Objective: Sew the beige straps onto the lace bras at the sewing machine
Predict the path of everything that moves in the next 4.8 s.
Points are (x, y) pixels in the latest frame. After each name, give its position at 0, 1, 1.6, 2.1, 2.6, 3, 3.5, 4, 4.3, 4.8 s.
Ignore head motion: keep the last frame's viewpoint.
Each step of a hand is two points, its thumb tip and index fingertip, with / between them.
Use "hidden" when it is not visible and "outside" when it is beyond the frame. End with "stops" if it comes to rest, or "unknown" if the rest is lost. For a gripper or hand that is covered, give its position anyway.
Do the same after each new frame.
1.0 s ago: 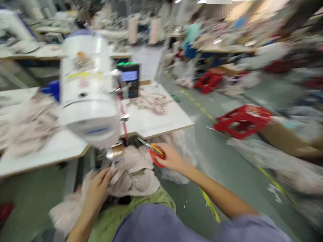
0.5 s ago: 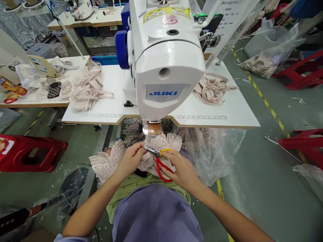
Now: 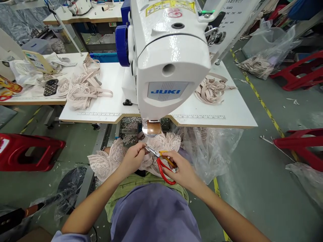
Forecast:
red and yellow scissors: (163, 161) (159, 161) (187, 115) (192, 113) stops
beige lace bra with strap: (160, 149) (156, 150) (157, 153) (161, 148) (166, 141) (164, 137) (164, 138) (158, 142) (160, 143) (161, 144)
left hand: (145, 148)/(148, 154) (144, 144)/(145, 150) (136, 141)/(141, 140) (159, 153)/(155, 159) (152, 136)/(153, 132) (151, 131)/(151, 127) (150, 131)/(150, 127) (143, 132)/(145, 130) (145, 132)/(149, 130) (148, 131)/(150, 131)
right hand: (164, 167)/(160, 156) (160, 164)/(158, 155) (188, 119)/(188, 114) (162, 159)/(152, 150) (160, 118)/(162, 118) (158, 114)/(158, 114) (158, 115)/(156, 113) (156, 121)/(153, 119) (158, 120)/(155, 117) (162, 119)/(159, 119)

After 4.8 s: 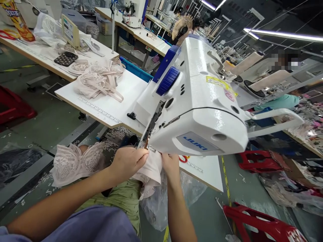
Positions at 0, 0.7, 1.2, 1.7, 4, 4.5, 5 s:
beige lace bra with strap: (150, 171) (150, 176) (151, 185) (135, 182) (172, 180) (166, 186) (159, 194)
left hand: (146, 154)/(147, 154) (142, 191)/(144, 179) (139, 187)/(137, 189) (139, 194)/(134, 199) unknown
right hand: (161, 147)/(157, 145) (148, 196)/(148, 193) (140, 217)/(137, 219) (150, 191)/(149, 184) (157, 181)/(149, 176) unknown

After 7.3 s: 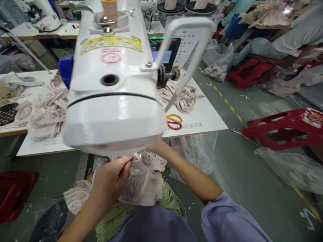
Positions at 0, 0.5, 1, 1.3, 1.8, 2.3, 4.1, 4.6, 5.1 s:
beige lace bra with strap: (143, 176) (144, 170) (147, 170) (150, 169) (149, 167) (150, 167) (139, 179) (77, 214) (128, 206)
left hand: (129, 163)/(134, 157) (128, 168)/(132, 162) (129, 168)/(131, 157) (137, 170)/(132, 156) (142, 169)/(139, 153) (142, 169)/(139, 153) (135, 181)/(137, 188) outside (40, 201)/(52, 202)

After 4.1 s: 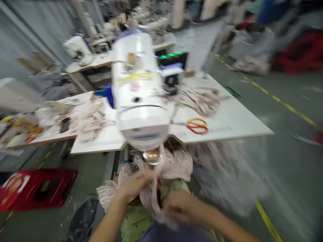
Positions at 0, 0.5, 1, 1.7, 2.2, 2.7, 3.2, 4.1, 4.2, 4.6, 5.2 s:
beige lace bra with strap: (164, 176) (114, 197) (154, 200) (175, 178) (177, 166) (177, 171) (177, 178) (166, 175) stops
left hand: (160, 176)/(162, 185) (65, 175)/(67, 181) (94, 178)/(100, 182) (158, 186)/(156, 193) unknown

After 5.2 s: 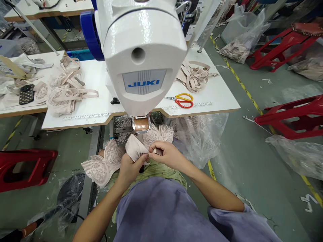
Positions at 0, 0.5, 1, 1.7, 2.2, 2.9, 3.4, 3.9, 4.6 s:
beige lace bra with strap: (148, 143) (149, 142) (148, 139) (151, 138) (146, 139) (136, 131) (136, 130) (142, 131) (140, 131)
left hand: (147, 154)/(148, 157) (147, 151)/(147, 156) (148, 153)/(150, 155) (150, 150)/(146, 152) (142, 145)/(141, 145) (139, 149)/(139, 128) (139, 143)/(141, 126) (141, 141)/(143, 125) (137, 141)/(143, 127)
right hand: (151, 155)/(151, 155) (152, 151)/(150, 153) (155, 152)/(155, 151) (151, 150)/(151, 152) (151, 146)/(150, 147) (146, 124)/(150, 127) (146, 123)/(142, 122) (148, 120)/(144, 123) (152, 123)/(144, 125)

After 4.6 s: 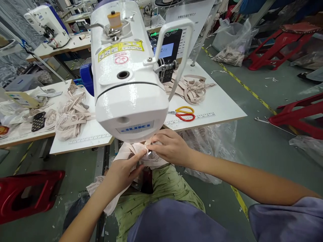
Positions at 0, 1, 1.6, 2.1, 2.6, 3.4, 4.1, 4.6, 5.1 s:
red and yellow scissors: (183, 114) (183, 114) (183, 114) (183, 114) (183, 114) (183, 114) (183, 114) (183, 114) (191, 135)
beige lace bra with strap: (143, 155) (146, 154) (148, 154) (147, 154) (145, 155) (157, 162) (151, 165) (160, 159) (161, 158)
left hand: (141, 165)/(146, 150) (148, 158)/(143, 147) (148, 158)/(142, 145) (148, 158)/(143, 143) (148, 163)/(129, 146) (152, 170)/(154, 183) (147, 175)/(150, 183) (146, 167)/(145, 175) (142, 165)/(142, 166)

